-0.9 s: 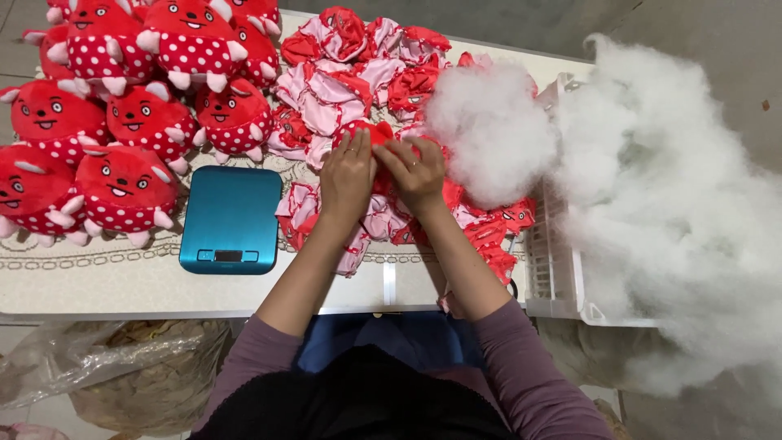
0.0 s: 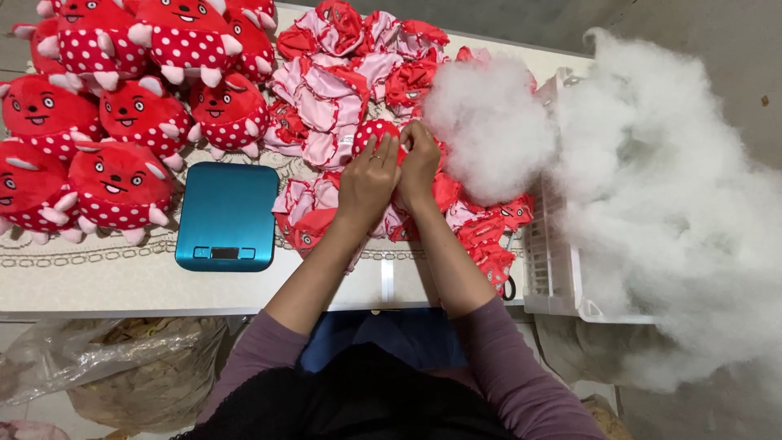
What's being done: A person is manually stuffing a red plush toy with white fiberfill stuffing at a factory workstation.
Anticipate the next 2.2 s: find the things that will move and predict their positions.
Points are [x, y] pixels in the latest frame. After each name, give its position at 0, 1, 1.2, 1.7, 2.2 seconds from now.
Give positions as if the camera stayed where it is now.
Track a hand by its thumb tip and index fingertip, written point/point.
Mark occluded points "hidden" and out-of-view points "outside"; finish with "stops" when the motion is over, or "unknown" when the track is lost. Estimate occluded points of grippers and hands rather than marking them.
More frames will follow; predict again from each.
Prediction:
red polka-dot plush toy shell: [380, 141] [394, 151] [386, 153] [396, 144] [390, 151]
left hand: [393, 162]/[397, 140] [391, 162]/[400, 125] [379, 139]/[389, 133] [394, 166]/[387, 125] [376, 167]/[380, 137]
right hand: [394, 139]/[402, 145] [403, 156]/[404, 146] [388, 161]/[389, 154] [412, 159]/[413, 141] [387, 168]/[391, 156]

